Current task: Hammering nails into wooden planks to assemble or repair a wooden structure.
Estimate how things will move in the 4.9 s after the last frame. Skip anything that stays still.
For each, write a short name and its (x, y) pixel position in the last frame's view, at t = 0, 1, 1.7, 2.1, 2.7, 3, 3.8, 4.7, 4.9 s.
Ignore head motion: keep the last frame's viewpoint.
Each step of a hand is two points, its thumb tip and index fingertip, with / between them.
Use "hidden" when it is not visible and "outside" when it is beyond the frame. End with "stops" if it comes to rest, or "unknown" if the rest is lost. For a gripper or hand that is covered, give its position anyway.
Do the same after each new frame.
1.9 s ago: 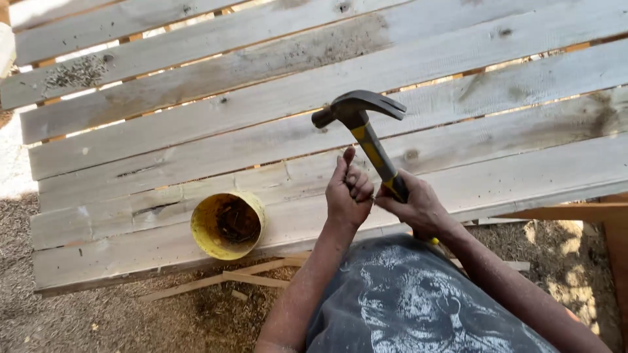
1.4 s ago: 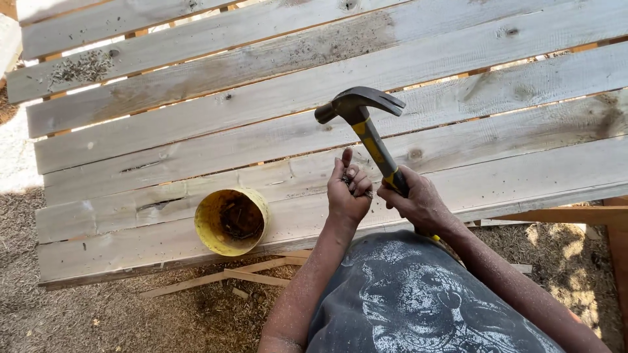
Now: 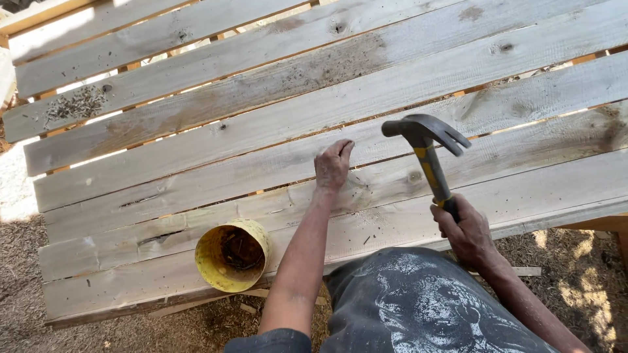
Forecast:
claw hammer with yellow and black handle: (434, 175) (403, 161) (395, 154) (394, 155) (408, 148) (412, 162) (419, 152) (412, 143) (415, 136)
small steel nail: hidden hidden hidden hidden (389, 184) (399, 203) (347, 115) hidden hidden
left hand: (351, 142)/(350, 141) (347, 143)/(346, 141) (345, 162)/(365, 146) (358, 167)/(379, 154) (349, 173)/(366, 178) (397, 204)/(390, 199) (347, 115)/(345, 113) (356, 128)/(357, 126) (325, 121)/(334, 119)
right hand: (435, 210)/(435, 212) (410, 186)/(415, 187) (385, 194)/(394, 185) (385, 198)/(394, 186) (399, 186)/(407, 179) (405, 200)/(413, 189) (410, 184)/(420, 181) (383, 138)/(390, 133) (372, 143)/(379, 134)

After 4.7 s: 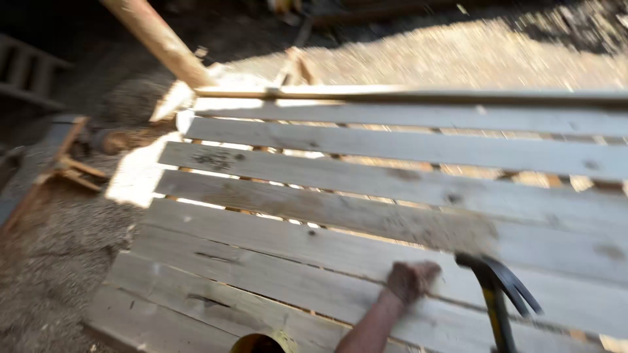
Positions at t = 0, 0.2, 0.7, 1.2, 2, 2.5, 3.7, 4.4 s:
claw hammer with yellow and black handle: (498, 319) (504, 312) (469, 300) (469, 302) (462, 305) (451, 304) (499, 290) (473, 248)
handful of small nails: hidden hidden (399, 301) (422, 315) (432, 318) (433, 324) hidden hidden
left hand: (436, 269)/(438, 268) (410, 250)/(418, 251) (378, 265)/(408, 252) (402, 279)/(433, 267) (413, 280)/(444, 280) (413, 286)/(448, 282) (434, 245)/(434, 241) (435, 220)/(436, 214)
right hand: (466, 296)/(473, 294) (452, 294)/(461, 289) (442, 343)/(453, 328) (447, 341)/(457, 332) (439, 346)/(453, 328) (444, 342)/(454, 332) (477, 315)/(486, 312) (474, 273)/(486, 252)

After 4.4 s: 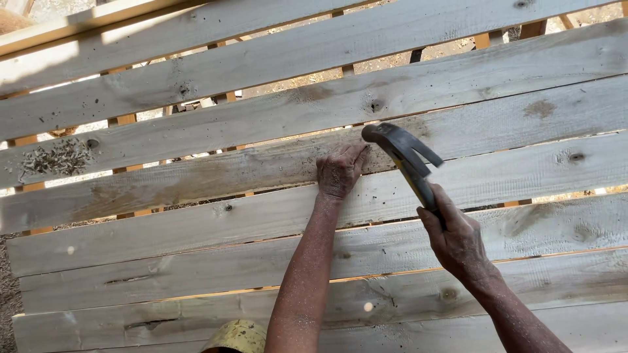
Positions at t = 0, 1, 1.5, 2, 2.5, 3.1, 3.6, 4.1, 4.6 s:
claw hammer with yellow and black handle: (416, 181) (429, 216) (403, 253) (406, 250) (456, 227) (452, 206) (455, 186) (390, 132) (395, 137)
handful of small nails: hidden (313, 221) (366, 300) (373, 295) hidden hidden hidden hidden hidden
small steel nail: hidden hidden hidden hidden (427, 295) (427, 259) (350, 95) (349, 101) hidden
left hand: (366, 152)/(364, 143) (282, 192)/(302, 181) (334, 259)/(376, 244) (346, 260)/(387, 239) (397, 263)/(406, 269) (434, 260)/(426, 252) (348, 98)/(344, 94) (350, 103)/(347, 98) (350, 105)/(344, 101)
right hand: (422, 213)/(432, 183) (421, 256)/(435, 241) (395, 296)/(402, 276) (399, 298)/(408, 281) (432, 276)/(444, 257) (435, 245)/(443, 235) (453, 219)/(470, 176) (402, 167)/(409, 125) (404, 177)/(416, 135)

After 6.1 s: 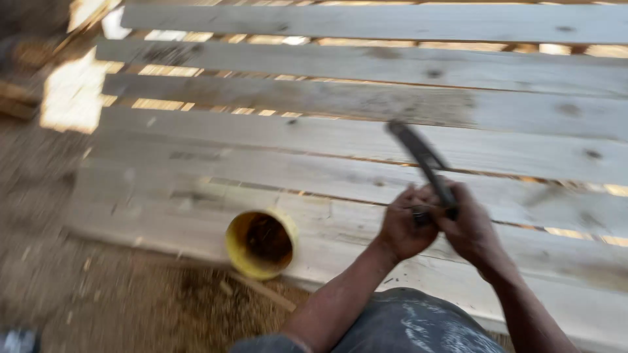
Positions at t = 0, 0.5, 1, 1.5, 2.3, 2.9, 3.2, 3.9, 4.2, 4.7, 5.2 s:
claw hammer with yellow and black handle: (435, 181) (465, 208) (444, 157) (475, 168) (468, 164) (450, 152) (480, 118) outside outside (482, 133) (481, 266)
handful of small nails: (419, 216) (416, 210) (413, 204) (410, 199) hidden hidden hidden hidden hidden hidden hidden
small steel nail: hidden hidden hidden (441, 189) (442, 196) (441, 178) (413, 20) outside outside outside hidden
left hand: (412, 182)/(439, 180) (408, 186)/(421, 181) (391, 173)/(395, 180) (414, 178)/(430, 175) (416, 184)/(429, 189) (438, 184)/(433, 185) (409, 19)/(409, 23) outside outside outside (240, 168)/(248, 158)
right hand: (432, 204)/(442, 190) (434, 178)/(437, 183) (426, 183)/(432, 174) (451, 187)/(459, 180) (449, 187)/(461, 182) (442, 174)/(449, 174) (464, 132)/(468, 138) (461, 16)/outside (443, 11)/outside (470, 157)/(503, 135) (469, 266)/(475, 265)

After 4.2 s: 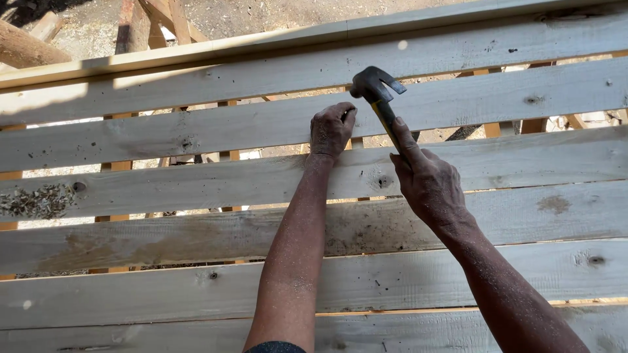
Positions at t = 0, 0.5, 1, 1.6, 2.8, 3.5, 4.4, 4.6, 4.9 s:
claw hammer with yellow and black handle: (391, 124) (472, 283) outside outside outside outside outside outside outside
left hand: (353, 113)/(351, 110) (343, 113)/(343, 107) outside outside outside/(343, 341) outside/(342, 330) outside/(348, 328) outside/(348, 328) outside/(354, 347)
right hand: (392, 162)/(398, 120) (473, 332)/(506, 297) outside outside outside outside outside outside outside

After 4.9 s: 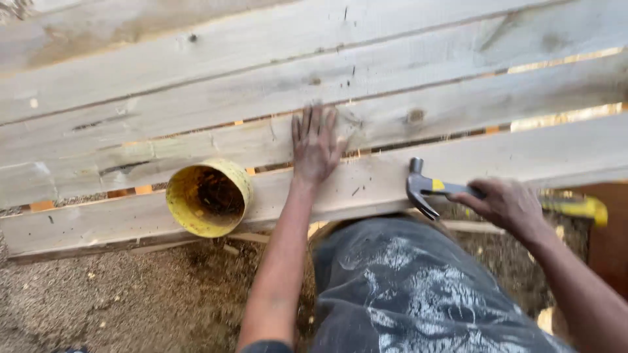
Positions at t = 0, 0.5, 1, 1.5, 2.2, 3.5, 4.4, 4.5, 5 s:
claw hammer with yellow and black handle: (486, 194) (497, 178) (514, 175) (514, 175) (514, 175) (531, 167) (494, 61) (496, 80) (470, 52)
long smooth pale wooden plank: (368, 180) (384, 174) stops
long pale plank with dark crack and knots: (355, 126) (355, 126) (372, 127) (375, 128) (360, 130) (363, 124) (366, 116) stops
left hand: (345, 140)/(331, 108) (334, 152)/(308, 107) (341, 157)/(319, 112) (366, 158)/(340, 109) (342, 160)/(316, 115) (350, 158)/(327, 104) (356, 145)/(339, 94) stops
right hand: (458, 204)/(471, 193) (484, 184)/(499, 173) (437, 148)/(444, 95) (464, 145)/(475, 102) (441, 147)/(431, 93) (538, 180)/(539, 149) (481, 78)/(486, 65) (466, 69)/(475, 50) (435, 67)/(434, 49)

